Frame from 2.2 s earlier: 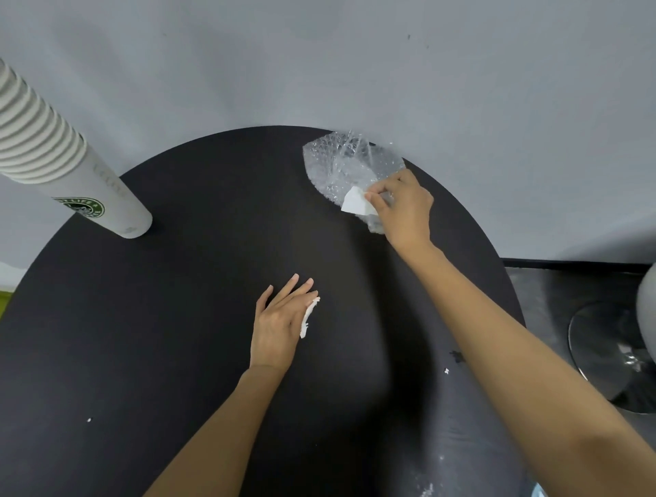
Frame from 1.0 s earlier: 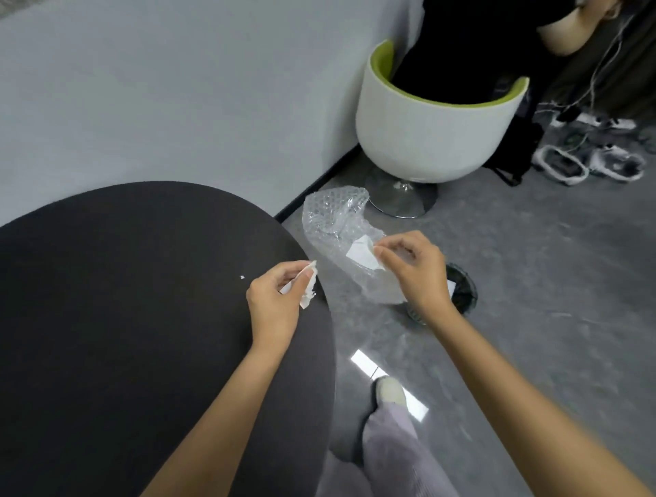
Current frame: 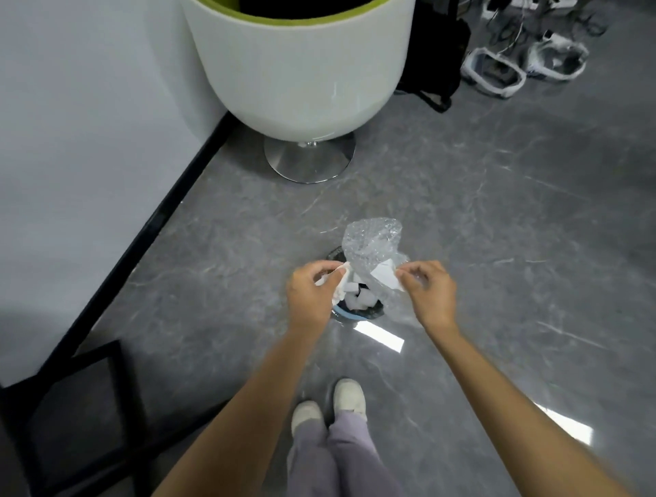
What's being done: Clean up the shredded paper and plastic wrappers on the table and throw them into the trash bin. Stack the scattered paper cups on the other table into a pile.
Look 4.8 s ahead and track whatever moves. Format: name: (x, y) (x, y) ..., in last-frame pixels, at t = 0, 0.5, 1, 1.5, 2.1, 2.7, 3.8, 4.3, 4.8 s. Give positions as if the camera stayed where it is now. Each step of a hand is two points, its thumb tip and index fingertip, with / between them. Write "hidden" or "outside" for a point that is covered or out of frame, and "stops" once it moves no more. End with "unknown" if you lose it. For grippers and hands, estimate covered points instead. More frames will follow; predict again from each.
clear bubble wrap bag with white label: (377, 260) (373, 258) (372, 267) (365, 279) (365, 279) (365, 279) hidden hidden hidden
left hand: (342, 269)/(345, 266) (349, 265)/(348, 264) (346, 274)/(347, 274) (339, 264)/(344, 263) (331, 229)/(356, 235) (548, 251)/(593, 297) unknown
right hand: (399, 271)/(397, 273) (384, 271)/(382, 269) (364, 289)/(366, 278) (381, 274)/(376, 268) (431, 247)/(424, 253) outside unknown

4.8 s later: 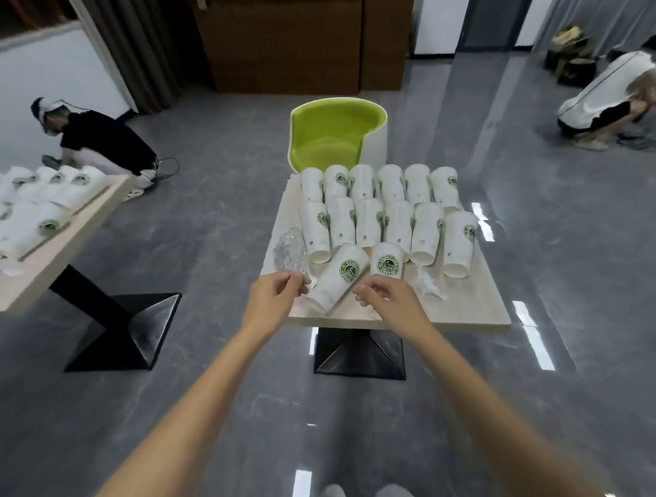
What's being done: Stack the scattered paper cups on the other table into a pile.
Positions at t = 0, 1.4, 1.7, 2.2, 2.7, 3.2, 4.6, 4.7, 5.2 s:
white paper cup with green logo: (337, 278) (344, 275) (343, 272) (342, 275) (336, 267) (333, 267) (356, 251) stops
white paper cup with green logo: (386, 268) (386, 268) (386, 268) (386, 268) (386, 281) (386, 287) (377, 216) (376, 217) (370, 220)
left hand: (295, 277)/(309, 287) (358, 284)/(342, 246) (358, 279)/(340, 243) (358, 273)/(334, 240) (352, 264)/(330, 232) (348, 265)/(326, 230) (373, 257)/(360, 213) stops
right hand: (358, 288)/(353, 293) (391, 247)/(390, 250) (391, 246)/(389, 248) (391, 237)/(389, 240) (377, 240)/(374, 242) (380, 245)/(376, 248) (381, 208)/(376, 203) (379, 209)/(373, 207) (375, 211)/(367, 209)

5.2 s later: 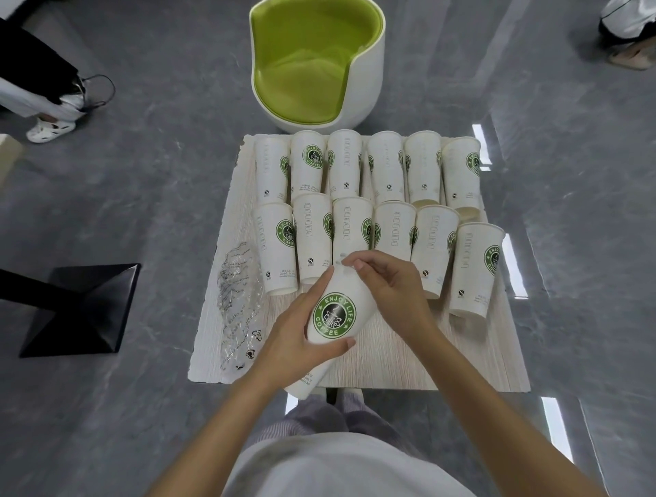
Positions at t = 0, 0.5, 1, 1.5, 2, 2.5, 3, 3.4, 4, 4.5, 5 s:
white paper cup with green logo: (328, 328) (331, 314) (302, 293) (237, 266) (208, 255) (204, 269) (207, 273) (220, 277) (248, 280) (258, 283) (258, 288)
white paper cup with green logo: (351, 267) (353, 257) (323, 234) (258, 208) (233, 207) (225, 217) (232, 218) (250, 221) hidden hidden hidden
white paper cup with green logo: (277, 247) (277, 247) (277, 247) (277, 247) (277, 247) (270, 248) (270, 229) (310, 200) (294, 196) (279, 207) (273, 219)
left hand: (354, 344)/(332, 267) (357, 330)/(336, 256) (321, 301)/(293, 239) (255, 275)/(221, 213) (230, 266)/(200, 208) (223, 279)/(192, 222) (225, 284)/(194, 222) (239, 291)/(212, 225) (269, 295)/(246, 222) (275, 287)/(259, 225) (280, 297)/(262, 230)
right hand: (357, 265)/(344, 265) (360, 254)/(348, 254) (330, 215)/(318, 217) (281, 199)/(277, 202) (257, 203)/(255, 206) (259, 214)/(254, 220) (278, 189)/(269, 194) (338, 154)/(327, 153) (323, 168)/(310, 163) (293, 209)/(280, 209) (282, 216)/(268, 219)

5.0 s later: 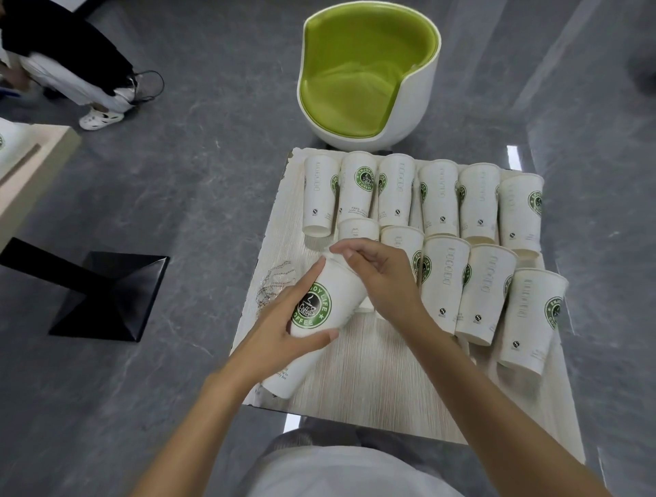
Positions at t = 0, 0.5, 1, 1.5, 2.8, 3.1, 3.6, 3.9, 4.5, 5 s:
white paper cup with green logo: (312, 323) (308, 314) (300, 295) (297, 291) (306, 326) (314, 327) (319, 325) (323, 325) (331, 318) (326, 297)
white paper cup with green logo: (343, 257) (339, 244) (327, 220) (322, 213) hidden hidden hidden hidden hidden hidden
white paper cup with green logo: (358, 232) (358, 232) (358, 232) (355, 252) (392, 244) (383, 260) (366, 256) (368, 255) (384, 247) (376, 222)
left hand: (333, 333)/(322, 262) (325, 321)/(307, 258) (314, 300)/(299, 239) (311, 296)/(296, 237) (324, 345)/(323, 270) (330, 343)/(329, 269) (339, 338)/(335, 265) (344, 339)/(340, 264) (351, 333)/(340, 257) (341, 311)/(334, 239)
right hand: (345, 250)/(332, 252) (357, 233)/(345, 233) (358, 208)/(352, 211) (348, 224)/(345, 229) (435, 208)/(428, 200) (391, 239)/(382, 235) (369, 260)/(357, 260) (374, 260)/(360, 261) (388, 239)/(375, 238) (406, 220)/(400, 222)

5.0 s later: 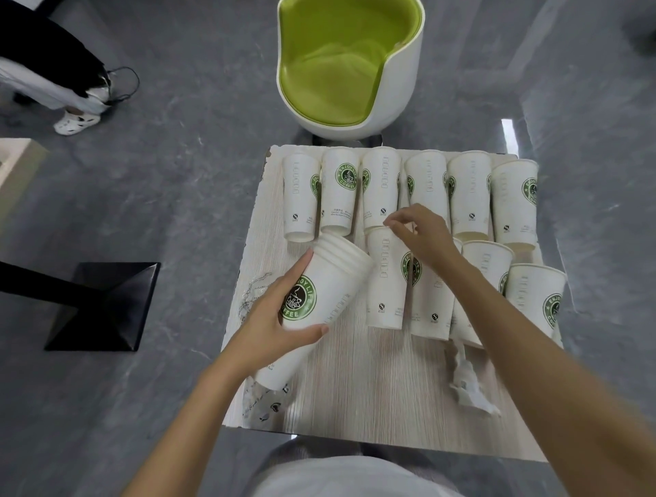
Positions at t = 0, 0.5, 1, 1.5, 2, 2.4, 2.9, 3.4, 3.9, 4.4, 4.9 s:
white paper cup with green logo: (305, 318) (302, 318) (297, 331) (299, 346) (305, 352) (312, 353) (326, 351) (337, 340) (337, 332) (335, 329) (324, 329)
white paper cup with green logo: (346, 244) (344, 244) (341, 255) (349, 278) hidden hidden hidden hidden hidden hidden hidden
white paper cup with green logo: (388, 277) (388, 285) (399, 270) (422, 233) (373, 279) (360, 279) (371, 276) (392, 264) (389, 260) (386, 257) (378, 253)
white paper cup with green logo: (434, 295) (434, 295) (434, 295) (434, 295) (434, 295) (434, 295) (434, 295) (434, 295) (434, 295) (440, 288) (446, 270)
left hand: (324, 330)/(310, 253) (321, 331)/(305, 255) (316, 341)/(300, 264) (318, 363)/(310, 280) (328, 365)/(323, 280) (334, 367)/(327, 282) (350, 364)/(340, 279) (362, 351)/(352, 268) (359, 340)/(351, 264) (357, 335)/(348, 262) (345, 336)/(338, 262)
right hand: (390, 223)/(384, 224) (379, 233)/(370, 239) (421, 216)/(406, 218) (487, 186)/(470, 177) (393, 255)/(377, 253) (374, 274)/(359, 273) (384, 269)/(368, 268) (403, 252)/(389, 250) (437, 226)/(429, 227) (427, 239)/(418, 244) (453, 217)/(439, 217)

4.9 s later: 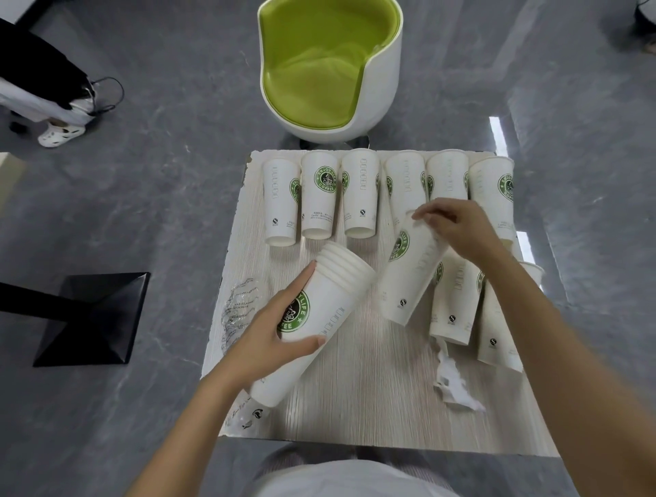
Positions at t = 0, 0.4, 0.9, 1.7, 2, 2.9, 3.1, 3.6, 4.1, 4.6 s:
white paper cup with green logo: (300, 333) (290, 344) (291, 359) (286, 379) (282, 384) (330, 349) (336, 345) (339, 341) (320, 343) (314, 355)
white paper cup with green logo: (351, 255) (346, 268) hidden hidden hidden hidden hidden hidden hidden hidden
white paper cup with green logo: (412, 270) (418, 258) hidden hidden hidden (411, 292) (422, 275) (429, 258) (407, 268) hidden
white paper cup with green logo: (457, 297) (457, 297) (457, 297) (457, 297) (457, 297) (457, 297) (457, 297) (464, 294) (458, 260) (431, 250)
left hand: (322, 339)/(312, 265) (311, 352)/(306, 276) (313, 366)/(309, 285) (322, 381)/(315, 295) (315, 383)/(316, 300) (358, 350)/(354, 273) (363, 346)/(357, 270) (367, 341)/(360, 266) (346, 344)/(345, 269) (342, 358)/(343, 279)
right hand: (427, 216)/(413, 217) (483, 178)/(470, 169) (377, 248)/(361, 246) (342, 290)/(328, 291) (341, 296)/(325, 300) (463, 232)/(458, 234) (458, 235)/(455, 239) (441, 246)/(437, 248) (473, 212)/(465, 209) (454, 204)/(447, 195)

